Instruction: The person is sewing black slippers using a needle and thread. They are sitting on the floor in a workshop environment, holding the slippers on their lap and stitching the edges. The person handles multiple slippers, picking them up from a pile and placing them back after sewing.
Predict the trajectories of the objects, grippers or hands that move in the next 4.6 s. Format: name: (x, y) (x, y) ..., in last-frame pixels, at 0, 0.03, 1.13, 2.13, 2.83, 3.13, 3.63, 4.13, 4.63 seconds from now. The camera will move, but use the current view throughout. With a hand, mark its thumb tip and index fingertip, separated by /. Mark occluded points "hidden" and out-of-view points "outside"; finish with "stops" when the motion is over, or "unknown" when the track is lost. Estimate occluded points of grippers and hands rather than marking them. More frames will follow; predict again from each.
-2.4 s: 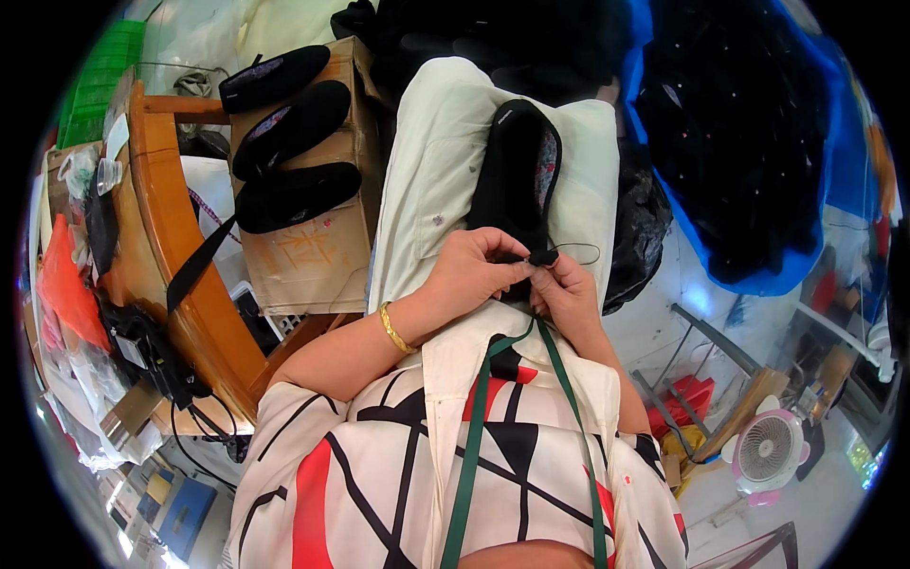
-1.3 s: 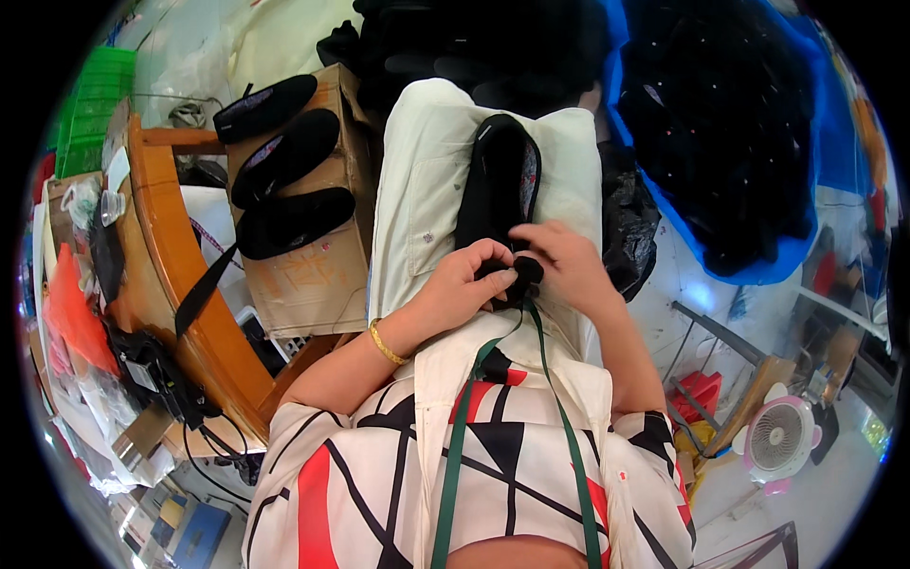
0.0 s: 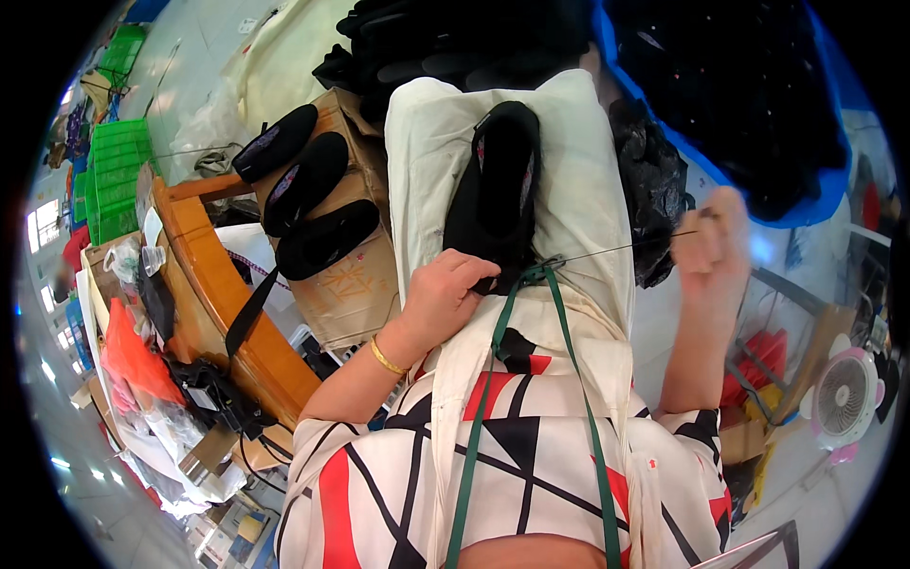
sewing needle with black thread: (715, 198) (735, 197) (514, 249) (498, 259) (477, 255) (501, 184) (557, 169) (501, 264) (498, 267)
right hand: (709, 202)/(702, 223) (742, 200)/(735, 223) (533, 255)/(523, 252) (510, 262)/(508, 253) (485, 251)/(491, 247) (505, 179)/(501, 198) (564, 177)/(554, 172) (521, 274)/(514, 266) (522, 276)/(512, 268)

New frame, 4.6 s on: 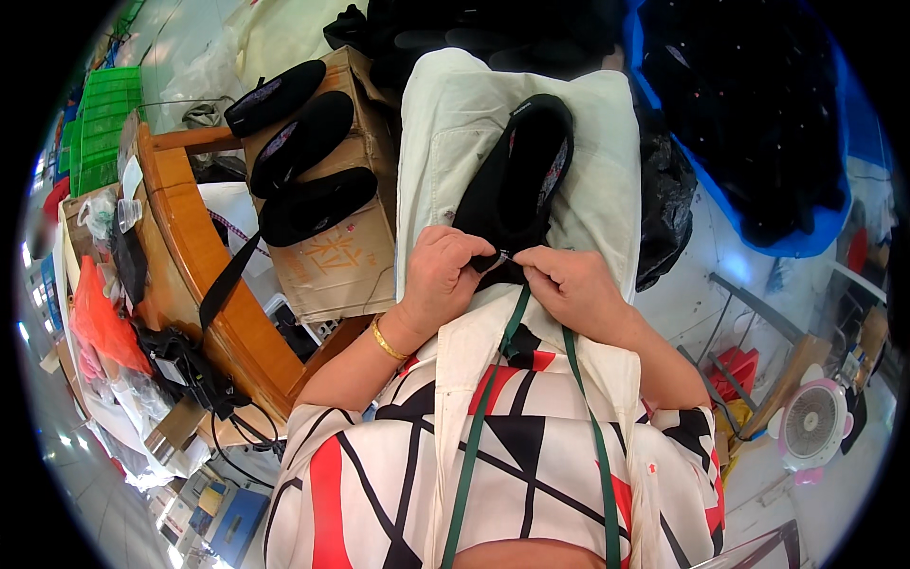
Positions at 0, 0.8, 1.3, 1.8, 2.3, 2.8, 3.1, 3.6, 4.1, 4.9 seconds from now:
black slipper: (518, 181) (514, 178) (513, 174) (517, 174) (512, 182) (515, 183) (510, 185) (511, 185) (437, 153) (465, 195)
sewing needle with black thread: (509, 257) (503, 250) (493, 241) (481, 187) (593, 105) (657, 40) (716, 43) (749, 89) (763, 124) hidden
small black bow with rhinestone: (502, 257) (497, 253) (499, 261) (503, 267) (500, 259) (495, 259) (493, 256) (504, 252) (384, 155) (448, 159)
left hand: (466, 264)/(486, 252) (486, 265)/(487, 251) (481, 275)/(495, 256) (481, 277)/(497, 261) (480, 272)/(491, 254) (484, 264)/(490, 255) (484, 259)/(479, 258) (481, 277)/(442, 268) (335, 106)/(358, 81) (445, 175)/(433, 160)
right hand: (533, 271)/(524, 261) (511, 261)/(517, 257) (510, 253)/(509, 252) (486, 195)/(494, 196) (618, 104)/(588, 116) (682, 66)/(637, 52) (741, 76)/(706, 62) (754, 103)/(741, 98) (768, 138)/(754, 127) (467, 158)/(463, 133)

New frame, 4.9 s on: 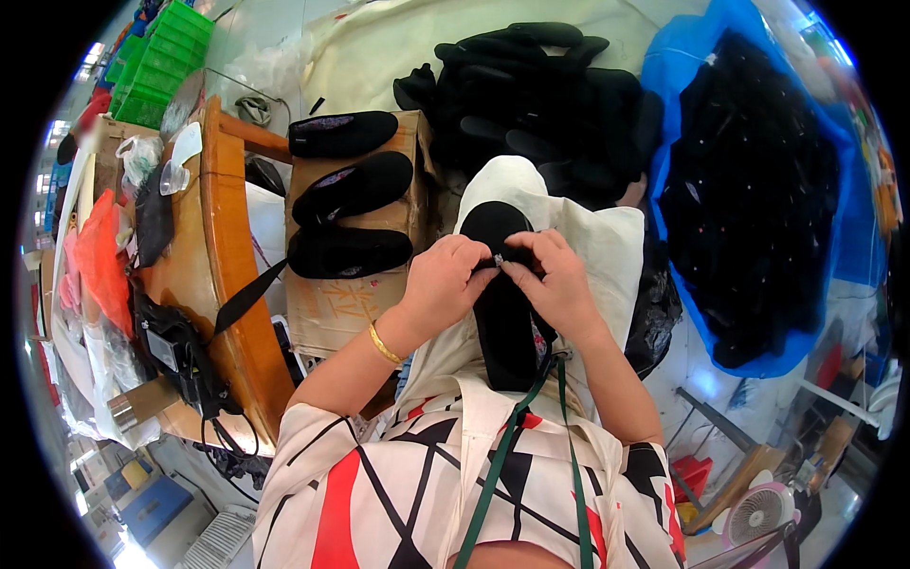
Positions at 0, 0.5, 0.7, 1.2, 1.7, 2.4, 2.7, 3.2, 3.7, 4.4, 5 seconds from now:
black slipper: (503, 294) (510, 299) (511, 301) (523, 289) (506, 294) stops
sewing needle with black thread: hidden hidden hidden hidden (532, 262) (493, 406) (525, 284) (499, 262) stops
left hand: (491, 272)/(485, 258) (504, 271)/(496, 258) (503, 251)/(493, 238) (505, 269)/(497, 245) (493, 262)/(493, 238) (513, 267)/(484, 243) (498, 245)/(479, 234) (483, 245)/(473, 249) (486, 244)/(481, 250) stops
right hand: (513, 265)/(517, 244) (510, 280)/(522, 261) (523, 283)/(545, 283) (567, 243)/(581, 249) (571, 242)/(560, 271) (501, 420)/(494, 408) (529, 304)/(528, 297) (512, 277)/(509, 272) (505, 279)/(511, 276) (510, 282)/(512, 275) (503, 273)/(509, 273)

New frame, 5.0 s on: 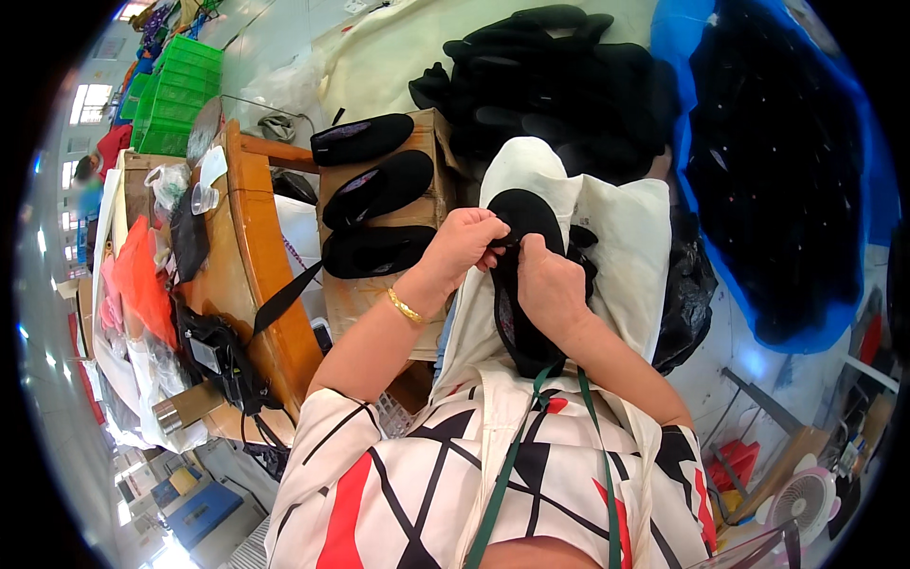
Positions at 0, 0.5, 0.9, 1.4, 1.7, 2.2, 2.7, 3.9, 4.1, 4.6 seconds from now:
black slipper: (528, 282) (531, 285) (523, 285) (525, 283) (525, 282) (528, 286) (534, 293) (542, 327) stops
sewing needle with black thread: (518, 242) (506, 225) (551, 180) (696, 208) (555, 213) (558, 197) (560, 259) (587, 336) (610, 355) (584, 303)
small black bow with rhinestone: (505, 240) (503, 239) (501, 238) (499, 237) (512, 234) (535, 230) (558, 225) (579, 300) (575, 291) (574, 290)
left hand: (504, 225)/(502, 238) (508, 232)/(506, 239) (504, 245)/(498, 236) (492, 259)/(514, 245) (490, 254)/(512, 223) (509, 247)/(511, 218) (544, 245)/(561, 221) (585, 313)/(565, 315) (570, 300)/(565, 300) (563, 303)/(556, 303)
right hand: (524, 257)/(530, 255) (520, 229)/(525, 232) (552, 176)/(542, 193) (697, 205)/(694, 208) (558, 231)/(558, 225) (559, 195)/(543, 219) (577, 255)/(564, 283) (584, 344)/(590, 343) (613, 363)/(616, 356) (592, 310)/(594, 308)

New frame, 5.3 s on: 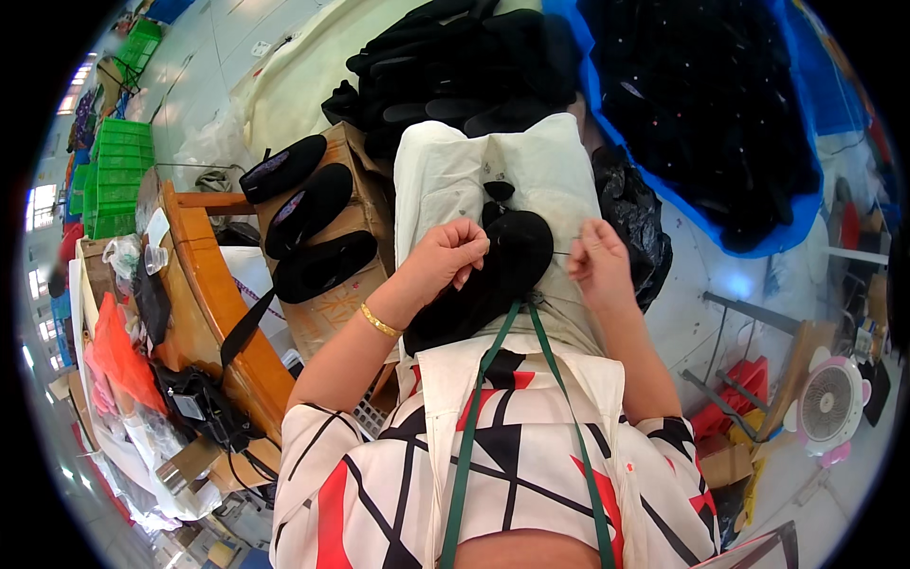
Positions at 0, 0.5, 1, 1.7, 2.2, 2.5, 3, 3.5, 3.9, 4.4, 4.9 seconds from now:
sewing needle with black thread: (584, 226) (609, 230) (602, 431) (497, 240) (610, 210) (604, 226) (583, 212) (752, 182) hidden hidden hidden
thread snips on green ribbon: (528, 295) (528, 295) (528, 295) (528, 295) (528, 295) (528, 295) (528, 295) (528, 295) (520, 303) (575, 281) (531, 236)
left hand: (486, 242)/(483, 250) (503, 251)/(496, 239) (506, 248)/(488, 246) (490, 241)/(484, 242) (492, 253)/(488, 258) (494, 264)/(495, 266) (490, 237)/(485, 239) (502, 235)/(501, 232) (502, 219)/(497, 217) stops
right hand: (586, 228)/(582, 231) (612, 230)/(608, 233) (624, 426)/(614, 419) (512, 248)/(513, 245) (615, 209)/(610, 209) (608, 223)/(606, 224) (587, 217)/(584, 220) (745, 190)/(738, 184) (517, 300)/(536, 294) (563, 293)/(564, 274) (531, 246)/(543, 238)

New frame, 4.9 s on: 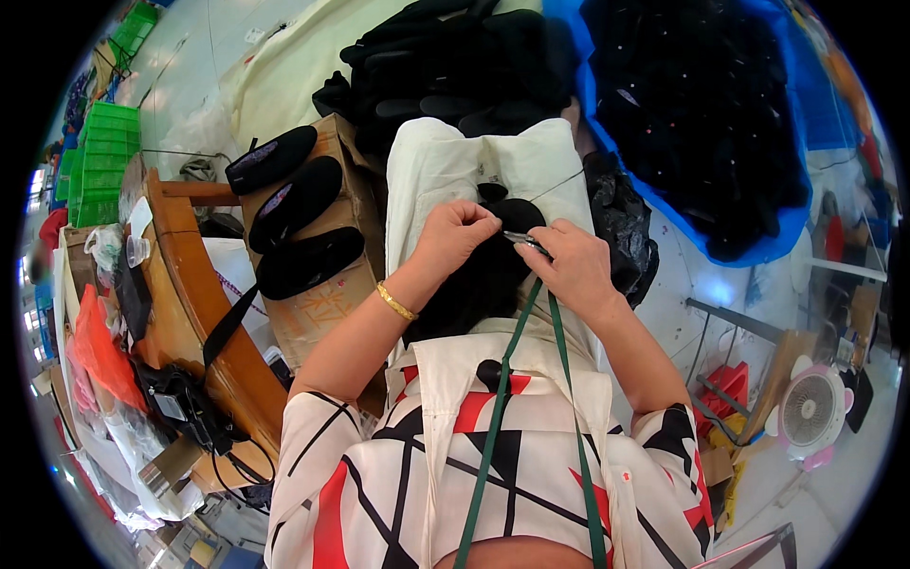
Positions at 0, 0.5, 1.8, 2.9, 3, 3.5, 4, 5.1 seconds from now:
black slipper: (476, 275) (477, 273) (476, 253) (482, 195) (611, 99) hidden hidden hidden
sewing needle with black thread: hidden hidden hidden hidden hidden hidden (510, 201) (498, 234)
small black bow with rhinestone: hidden hidden (498, 241) (533, 215) (643, 119) hidden hidden hidden
thread snips on green ribbon: (525, 240) (525, 266) (519, 296) stops
small black bow with rhinestone: (492, 193) (492, 193) (492, 193) (492, 193) (492, 193) (495, 198) (487, 197) (486, 240)
left hand: (497, 221)/(494, 226) (500, 224)/(496, 223) (483, 288)/(485, 270) (480, 242)/(485, 220) (459, 229)/(460, 208) (491, 189)/(489, 183) (474, 194)/(466, 192) (483, 258)/(486, 240)
right hand: (526, 251)/(537, 243) (520, 276)/(532, 260) (524, 219)/(518, 227) (557, 205)/(550, 201) (678, 121)/(651, 111) (567, 175)/(553, 178) (510, 211)/(508, 204) (502, 246)/(504, 238)

